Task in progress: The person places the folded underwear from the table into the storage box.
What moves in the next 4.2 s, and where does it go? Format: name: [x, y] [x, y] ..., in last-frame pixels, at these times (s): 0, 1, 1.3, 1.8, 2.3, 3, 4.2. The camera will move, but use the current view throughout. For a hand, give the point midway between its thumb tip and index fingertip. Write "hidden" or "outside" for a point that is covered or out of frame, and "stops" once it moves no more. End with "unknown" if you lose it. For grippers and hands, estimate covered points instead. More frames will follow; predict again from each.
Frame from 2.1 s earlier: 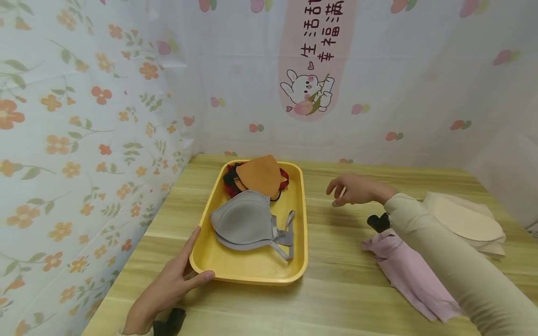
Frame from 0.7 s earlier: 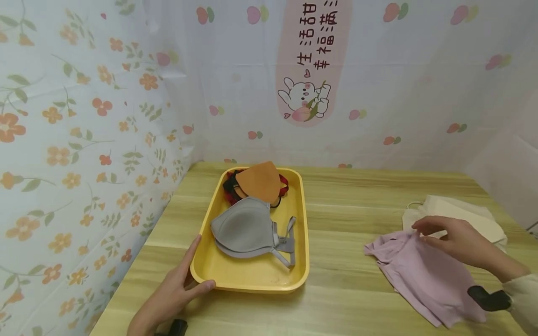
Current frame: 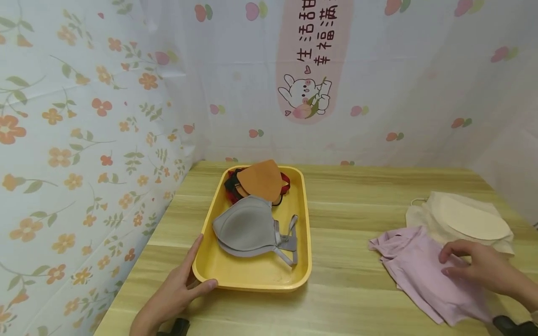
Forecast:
pink folded underwear: [430, 274] [430, 274] [424, 262] [408, 250] [384, 240] [340, 225] [277, 217]
right hand: [449, 269] [441, 267] [436, 251] [421, 235] [401, 227] [355, 211] [290, 205]

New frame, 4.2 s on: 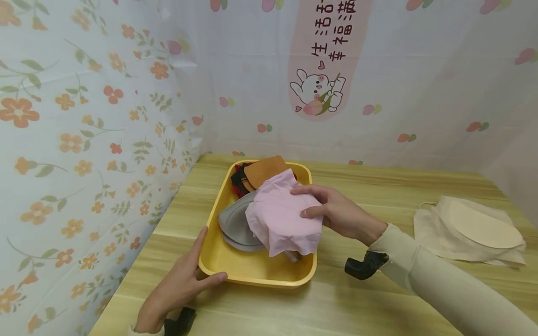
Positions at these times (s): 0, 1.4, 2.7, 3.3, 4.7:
pink folded underwear: [285, 215] [258, 223] stops
right hand: [298, 204] [269, 215] [333, 192] [375, 173] [473, 177]

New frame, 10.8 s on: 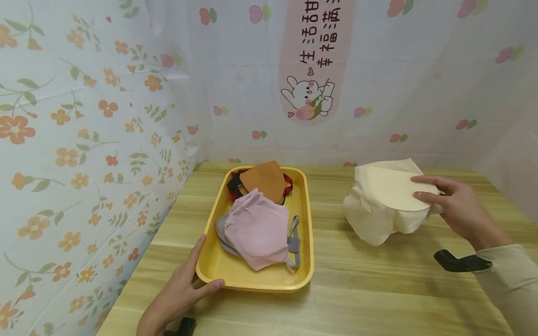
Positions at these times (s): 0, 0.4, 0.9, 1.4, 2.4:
cream folded underwear: [389, 198] [371, 199] [347, 196] [318, 195] [274, 202]
right hand: [417, 187] [397, 187] [371, 182] [340, 177] [296, 185]

